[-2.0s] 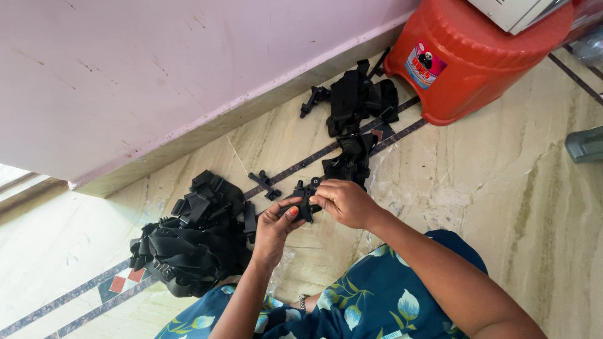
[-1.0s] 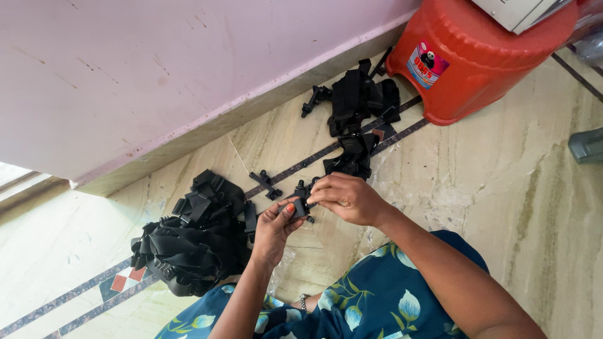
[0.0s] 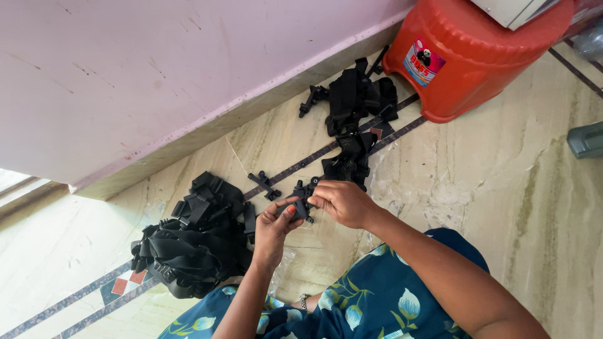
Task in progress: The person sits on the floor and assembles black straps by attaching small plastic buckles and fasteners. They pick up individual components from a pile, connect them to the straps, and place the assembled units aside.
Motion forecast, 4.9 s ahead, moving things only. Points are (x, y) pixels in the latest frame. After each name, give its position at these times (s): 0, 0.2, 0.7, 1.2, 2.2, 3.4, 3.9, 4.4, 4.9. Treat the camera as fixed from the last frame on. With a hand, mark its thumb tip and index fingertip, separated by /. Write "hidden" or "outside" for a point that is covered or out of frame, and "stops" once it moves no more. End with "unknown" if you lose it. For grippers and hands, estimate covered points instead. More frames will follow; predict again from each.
black phone clamp: (299, 210) (294, 205) (295, 206) (300, 204) (298, 209) (316, 213) (313, 216) (303, 204) (300, 208)
left hand: (293, 207)/(297, 200) (289, 205)/(292, 199) (306, 212)/(293, 196) (293, 205)/(291, 199) (307, 217)/(293, 199) (304, 208)/(305, 199) (306, 210)/(303, 203) (295, 203)/(300, 193) (294, 205)/(302, 199)
right hand: (308, 200)/(322, 201) (315, 208)/(313, 195) (316, 198)/(309, 191) (316, 197)/(311, 191) (320, 201)/(316, 195) (317, 204)/(315, 199) (313, 208)/(311, 202) (309, 205)/(315, 197) (311, 208)/(304, 196)

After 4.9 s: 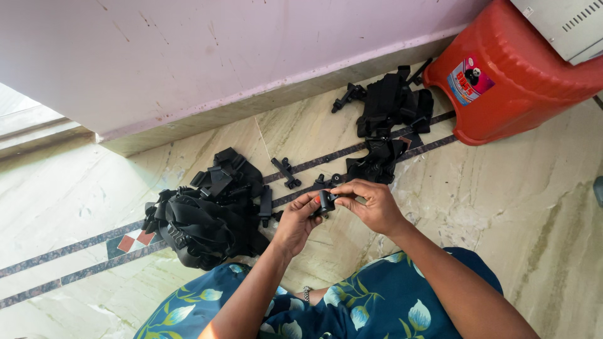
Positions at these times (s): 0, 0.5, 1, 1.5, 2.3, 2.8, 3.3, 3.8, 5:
left hand: (318, 199)/(326, 194) (319, 195)/(324, 189) (338, 214)/(328, 199) (330, 205)/(321, 201) (324, 201)/(317, 202) (323, 200)/(317, 201) (321, 198)/(317, 198) (317, 194)/(313, 203) (322, 199)/(323, 201)
right hand: (337, 203)/(333, 190) (337, 202)/(336, 190) (343, 193)/(336, 196) (343, 194)/(345, 197) (338, 203)/(336, 194) (339, 192)/(339, 188) (335, 194)/(337, 198) (338, 198)/(336, 186) (332, 199)/(338, 195)

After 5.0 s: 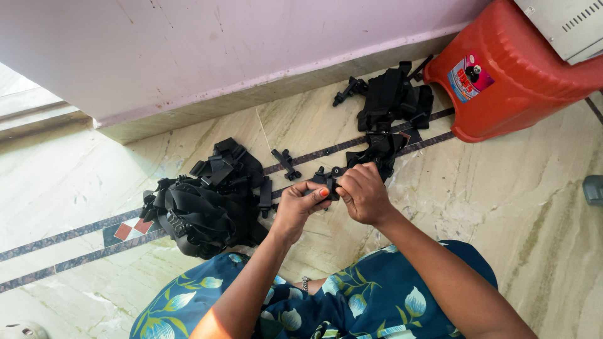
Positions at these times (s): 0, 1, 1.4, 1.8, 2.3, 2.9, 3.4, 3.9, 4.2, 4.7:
black phone clamp: (326, 191) (326, 199) (351, 173) (359, 173) hidden hidden hidden hidden (359, 176) hidden
black J-hook buckle mount: (280, 206) (280, 206) (284, 184) (288, 189) (297, 190) (302, 194) (318, 183) (298, 184) (296, 182) (305, 185)
small black screw: (326, 206) (326, 206) (326, 206) (326, 206) (326, 206) (326, 206) (326, 206) (326, 206) (327, 204) (332, 179)
black thumb screw knob: hidden hidden (350, 193) (350, 193) (347, 187) (335, 190) (340, 174) hidden hidden hidden
left hand: (324, 190)/(325, 192) (317, 186)/(318, 199) (283, 185)/(277, 187) (288, 197)/(276, 188) (301, 194)/(294, 185) (311, 197)/(306, 189) (323, 193)/(319, 173) (292, 179)/(292, 176) (293, 179)/(294, 178) (300, 180)/(306, 174)
right hand: (335, 188)/(341, 185) (329, 202)/(336, 195) (340, 172)/(343, 164) (348, 180)/(350, 176) (348, 194)/(347, 185) (336, 196)/(335, 191) (346, 169)/(343, 169) (342, 181)/(345, 174) (329, 215)/(322, 208) (335, 184)/(332, 174)

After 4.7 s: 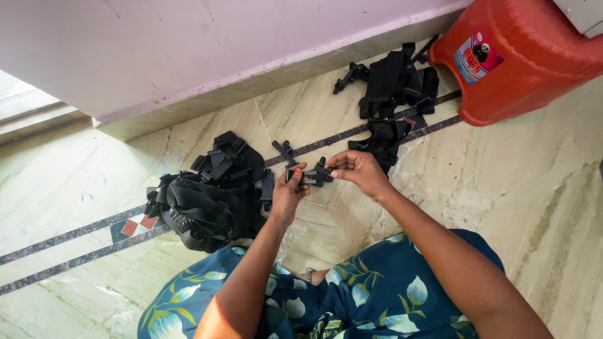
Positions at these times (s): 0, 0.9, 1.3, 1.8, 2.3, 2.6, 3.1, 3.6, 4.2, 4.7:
small black screw: (329, 170) (329, 171) (331, 169) (320, 173) stops
left hand: (299, 171)/(305, 165) (308, 178)/(294, 160) (305, 181)/(308, 167) (308, 184)/(312, 168) stops
right hand: (334, 175)/(331, 164) (331, 174)/(331, 168) (335, 171)/(334, 164) (328, 178)/(325, 173) (325, 180)/(323, 177) (324, 176)/(324, 162) (329, 177)/(324, 169) (329, 182)/(321, 176) (327, 182)/(320, 178) (323, 180)/(319, 170)

